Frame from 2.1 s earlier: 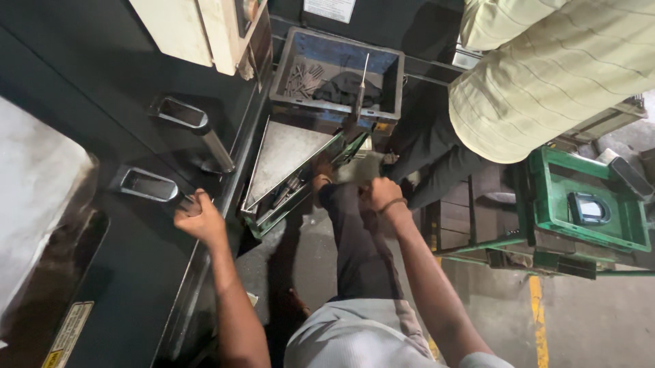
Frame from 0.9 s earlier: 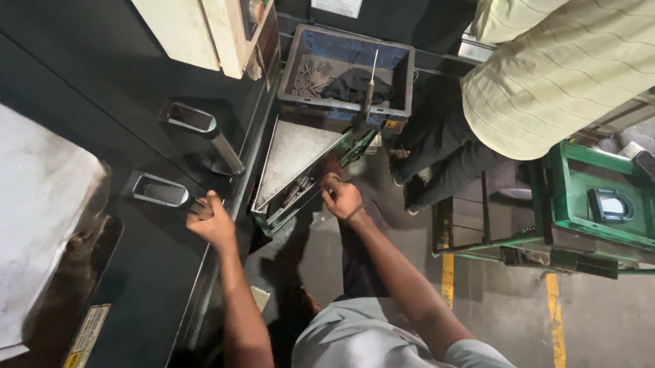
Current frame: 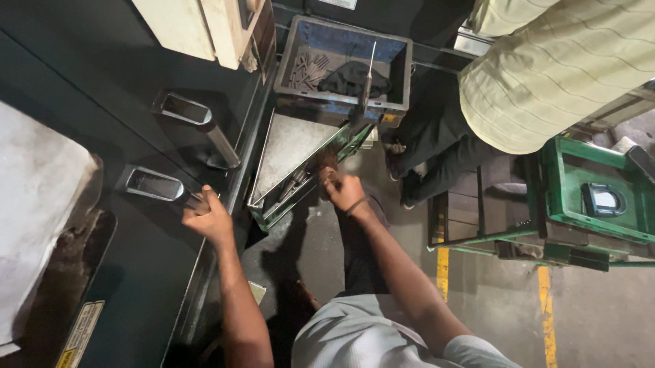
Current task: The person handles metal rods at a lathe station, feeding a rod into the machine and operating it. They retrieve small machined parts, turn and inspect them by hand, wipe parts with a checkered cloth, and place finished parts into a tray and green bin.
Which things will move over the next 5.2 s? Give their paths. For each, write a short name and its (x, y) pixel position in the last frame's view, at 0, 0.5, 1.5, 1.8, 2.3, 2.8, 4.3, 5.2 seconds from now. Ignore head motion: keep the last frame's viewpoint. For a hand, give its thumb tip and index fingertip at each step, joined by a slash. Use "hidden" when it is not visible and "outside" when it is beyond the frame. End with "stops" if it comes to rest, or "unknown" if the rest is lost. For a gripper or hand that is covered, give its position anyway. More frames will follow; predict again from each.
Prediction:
right hand: (325, 183)/(327, 179) (339, 167)/(333, 169) (340, 166)/(334, 168) (339, 167)/(333, 168) (336, 165)/(329, 166) (336, 165)/(329, 166) (336, 165)/(329, 166) (331, 163)/(326, 163)

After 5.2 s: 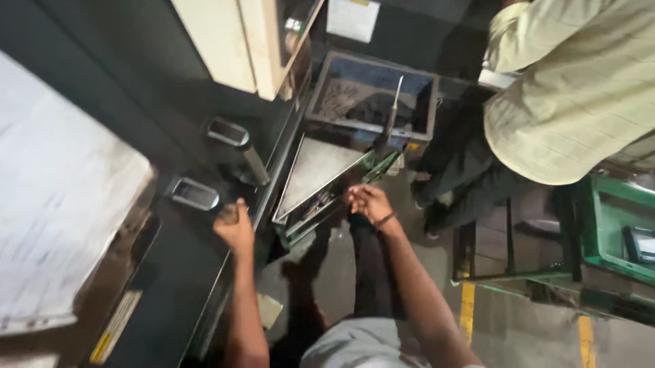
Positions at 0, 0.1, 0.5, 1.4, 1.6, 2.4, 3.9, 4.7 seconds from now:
dark sliding machine door with paper sheets: (118, 210) (116, 214) (18, 300) outside outside outside outside outside
dark sliding machine door with handle: (200, 102) (200, 102) (200, 102) (200, 102) (200, 102) (200, 102) (200, 102) (207, 90)
left hand: (241, 200)/(242, 210) (241, 204)/(241, 215) (219, 267)/(215, 277) outside outside (151, 270)/(136, 273) outside outside
right hand: (354, 188)/(349, 188) (354, 187)/(349, 188) (276, 227)/(274, 225) outside outside (122, 217)/(119, 212) (293, 116)/(284, 115) (270, 126)/(252, 142)

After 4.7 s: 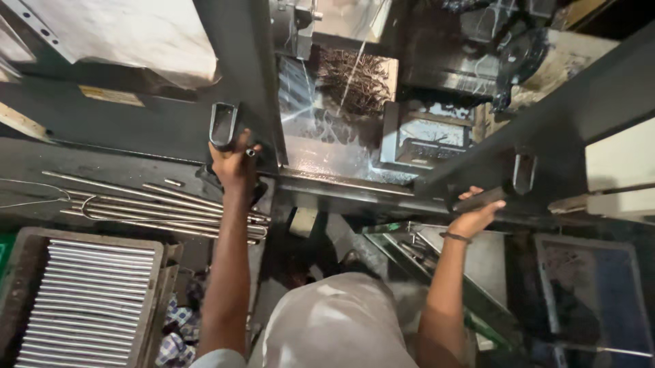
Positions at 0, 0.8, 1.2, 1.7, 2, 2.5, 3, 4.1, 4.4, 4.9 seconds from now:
dark sliding machine door with paper sheets: (143, 77) (126, 45) (136, 47) (136, 47) (136, 47) (136, 47) (136, 47) (218, 67) (275, 71) (352, 71)
dark sliding machine door with handle: (548, 143) (533, 151) stops
small machined steel pin: (250, 152) (250, 161) (251, 164) (252, 168) (252, 166) (251, 164) (251, 163) (304, 169) (355, 192) (419, 204)
short steel pin blank: hidden hidden hidden (318, 18) (340, 29) (327, 22) (327, 19) hidden hidden hidden
left hand: (254, 147)/(246, 132) (257, 151)/(248, 140) (253, 157)/(247, 138) (249, 161)/(247, 142) (248, 155)/(247, 139) (248, 152)/(245, 137) (248, 153)/(245, 138) (304, 173)/(304, 154) (353, 190)/(364, 175) (416, 200)/(432, 193)
right hand: (506, 205)/(478, 188) (381, 204)/(384, 208) (317, 61)/(316, 50) (324, 10)/(317, 15) (342, 14)/(330, 21) (331, 9)/(320, 14) (338, 8)/(328, 11) (358, 77)/(351, 70) (475, 196)/(475, 188) outside

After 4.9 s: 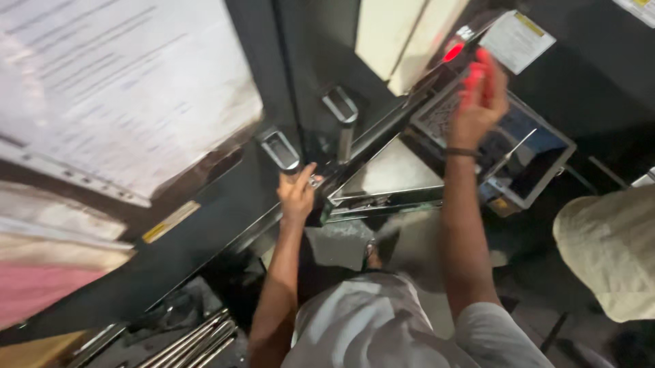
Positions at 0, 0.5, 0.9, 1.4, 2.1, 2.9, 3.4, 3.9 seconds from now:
dark sliding machine door with paper sheets: (154, 143) (163, 172) stops
air blow gun with long nozzle: (501, 164) (514, 155) (491, 173) (396, 248) (391, 251) (392, 253) (401, 250) (429, 241)
small machined steel pin: (313, 182) (301, 184) (344, 219) (318, 237) (322, 266) (347, 266) (338, 275) (341, 253)
left hand: (309, 180)/(312, 166) (311, 178)/(300, 170) (350, 217)/(344, 207) (312, 232)/(320, 227) (329, 263)/(325, 264) (357, 267)/(353, 260) (342, 263)/(338, 263) (347, 247)/(344, 245)
right hand: (468, 69)/(476, 52) (481, 173)/(517, 156) (465, 179)/(492, 175) (399, 255)/(398, 241) (392, 263)/(387, 249) (393, 263)/(392, 253) (401, 261)/(396, 248) (428, 250)/(427, 243)

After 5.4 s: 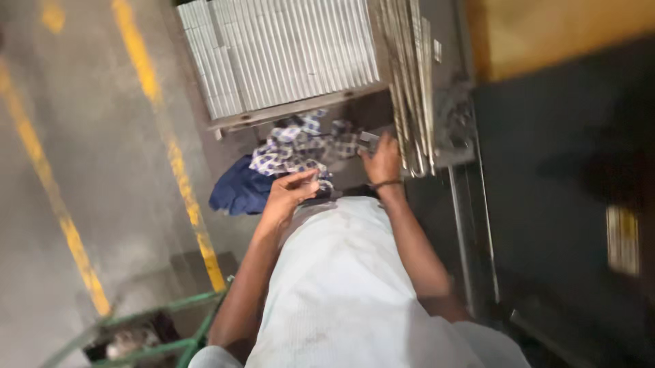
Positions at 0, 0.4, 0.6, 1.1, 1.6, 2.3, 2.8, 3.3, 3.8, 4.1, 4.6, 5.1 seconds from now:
small machined steel pin: (310, 181) (312, 157) (303, 156) (306, 180) (270, 160) (291, 140) (301, 131) (288, 122) (281, 105) outside (228, 8) (228, 6)
small steel gauge block: (368, 142) (377, 136) (373, 133) (308, 163) (330, 138) (320, 140) (319, 141) (349, 137) hidden hidden hidden hidden
checkered cloth: (302, 151) (302, 151) (302, 151) (302, 151) (302, 151) (302, 151) (302, 151) (302, 151) (302, 151) (311, 137) stops
left hand: (315, 186)/(316, 173) (307, 165)/(313, 149) (301, 169)/(306, 146) (319, 200)/(309, 165) (291, 180)/(275, 143) (303, 160)/(292, 124) (319, 152)/(301, 121) (288, 128)/(287, 117) (284, 119)/(275, 109) (301, 134)/(303, 155) stops
right hand: (360, 149)/(382, 131) (372, 141)/(379, 127) (381, 136)/(383, 119) (329, 169)/(324, 141) (345, 144)/(349, 114) (337, 146)/(338, 117) (332, 151)/(330, 129) (344, 137)/(341, 130) (286, 106)/(277, 88) (222, 3)/outside (215, 16)/(206, 1) (215, 18)/(210, 0)

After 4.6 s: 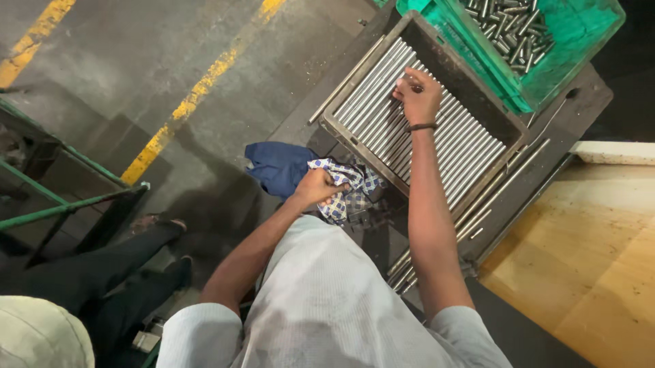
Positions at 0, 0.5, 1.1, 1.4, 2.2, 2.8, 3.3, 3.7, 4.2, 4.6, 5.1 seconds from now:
small machined steel pin: (411, 83) (412, 82) (409, 82) (414, 70) (414, 62) stops
left hand: (348, 187)/(330, 198) (347, 186)/(330, 197) (348, 186)/(331, 196) (347, 186)/(331, 197) (347, 186)/(331, 197) (346, 186)/(329, 197) (351, 179)/(336, 176) (396, 116)/(383, 93) (401, 116)/(383, 104) (397, 125)/(379, 100) (394, 123)/(380, 98)
right hand: (398, 75)/(404, 62) (396, 75)/(406, 64) (396, 75)/(406, 66) (410, 70)/(417, 58) (414, 56)/(414, 35) (393, 62)/(414, 38) stops

